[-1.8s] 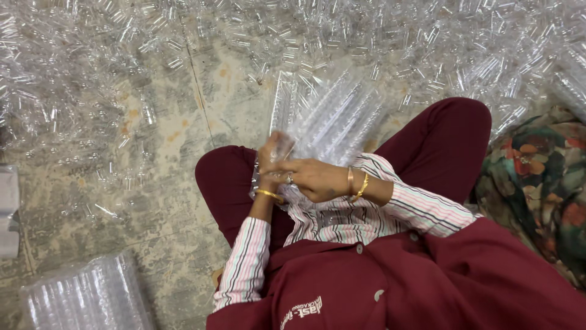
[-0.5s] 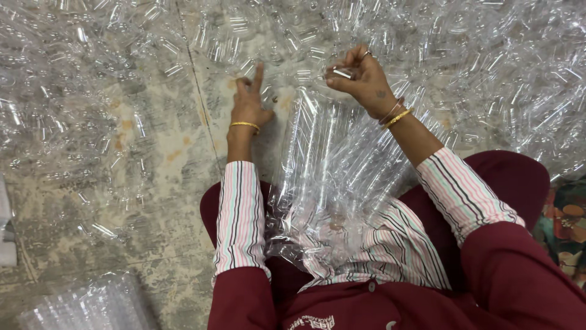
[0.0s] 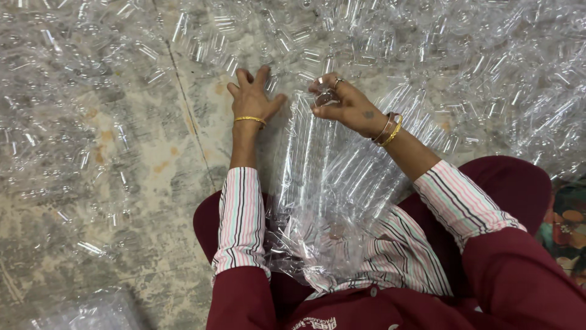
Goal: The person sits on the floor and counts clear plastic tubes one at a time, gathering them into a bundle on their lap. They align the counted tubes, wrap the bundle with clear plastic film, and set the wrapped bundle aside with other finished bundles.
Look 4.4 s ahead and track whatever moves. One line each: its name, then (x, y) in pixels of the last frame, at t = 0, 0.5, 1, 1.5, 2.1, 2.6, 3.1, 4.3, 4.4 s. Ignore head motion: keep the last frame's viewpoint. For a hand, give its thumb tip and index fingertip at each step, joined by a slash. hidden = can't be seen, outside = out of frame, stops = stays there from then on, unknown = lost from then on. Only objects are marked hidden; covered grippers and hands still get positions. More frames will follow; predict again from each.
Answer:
stack of clear plastic tubes: (326, 93) (317, 97) (330, 88) (324, 93) (330, 83) (334, 77) (358, 58) (372, 51) (371, 50)
left hand: (278, 101)/(266, 74) (303, 65)/(286, 44) (271, 52)/(258, 40) (256, 53)/(264, 39) (237, 74)/(228, 48) (246, 69)/(256, 31) (326, 99)/(308, 67) (282, 25)/outside (278, 29)/(263, 4)
right hand: (316, 110)/(313, 86) (311, 115)/(313, 67) (335, 81)/(316, 65) (328, 86)/(318, 74) (334, 77)/(322, 66) (329, 78)/(324, 72) (379, 37)/(346, 40) (402, 26)/(358, 30) (401, 27)/(357, 30)

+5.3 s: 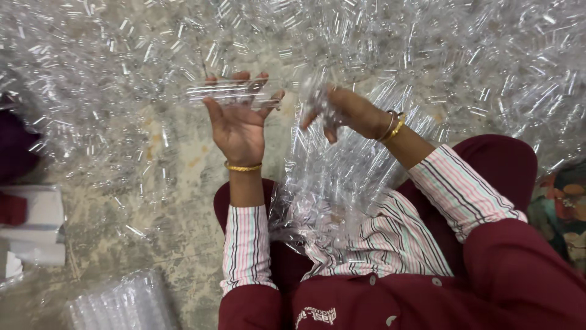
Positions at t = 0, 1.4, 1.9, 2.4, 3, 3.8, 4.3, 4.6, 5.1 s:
clear plastic bag of tubes: (362, 156) (362, 156) (356, 150) (337, 172) (331, 168) (347, 169) (334, 156) stops
stack of clear plastic tubes: (233, 93) (297, 207) (312, 184) hidden hidden hidden hidden hidden hidden
left hand: (213, 102)/(224, 76) (270, 235)/(259, 215) (304, 189)/(292, 169) (275, 208)/(271, 212) (256, 198)/(249, 183) (346, 61)/(365, 44) (262, 96)/(261, 69) (300, 133)/(296, 105) (294, 125)/(273, 97)
right hand: (330, 88)/(309, 104) (334, 158)/(311, 160) (297, 223)/(283, 224) (295, 196)/(289, 163) (295, 183)/(287, 151) (297, 176)/(288, 143) (296, 144)/(295, 120) (304, 140)/(302, 109) (318, 117)/(308, 108)

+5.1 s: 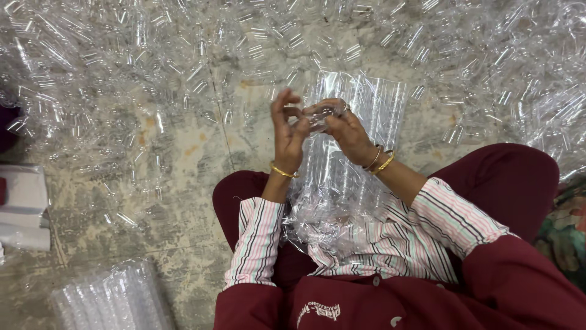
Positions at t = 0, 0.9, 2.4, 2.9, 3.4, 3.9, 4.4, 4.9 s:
stack of clear plastic tubes: (319, 116) (318, 111) (328, 108) (358, 88) (362, 84) (340, 96) (330, 102) (336, 99)
left hand: (306, 121)/(284, 88) (321, 102)/(319, 90) (306, 97)/(325, 77) (306, 80)/(314, 57) (279, 78)/(283, 66) (298, 111)/(296, 77) (290, 137)/(293, 89) (301, 141)/(306, 92)
right hand: (332, 114)/(321, 103) (326, 118)/(323, 92) (331, 109)/(322, 102) (380, 72)/(346, 71) (384, 68)/(351, 67) (349, 90)/(331, 90) (335, 108)/(324, 103) (343, 99)/(330, 101)

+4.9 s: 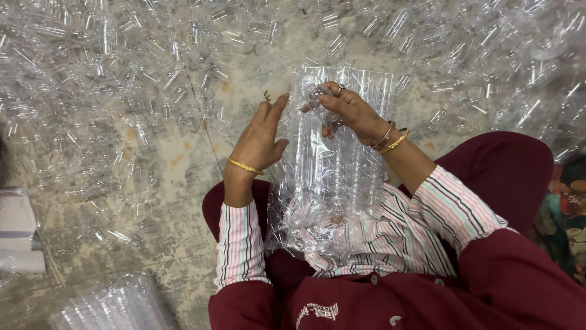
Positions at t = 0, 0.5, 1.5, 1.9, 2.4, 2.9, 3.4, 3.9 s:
stack of clear plastic tubes: (319, 99) (333, 100) (331, 99) (328, 97) (330, 99) (240, 136) (274, 237) (247, 216)
left hand: (287, 145)/(286, 95) (248, 96)/(185, 85) (236, 119)/(218, 107) (217, 104)/(204, 82) (262, 102)/(228, 77) (210, 145)/(222, 111) (259, 252)/(247, 225) (271, 242)/(250, 221)
right hand: (325, 99)/(313, 101) (346, 78)/(316, 88) (345, 80)/(314, 90) (340, 80)/(312, 91) (344, 79)/(313, 89) (313, 150)/(300, 158) (309, 218)/(299, 217) outside/(582, 92)

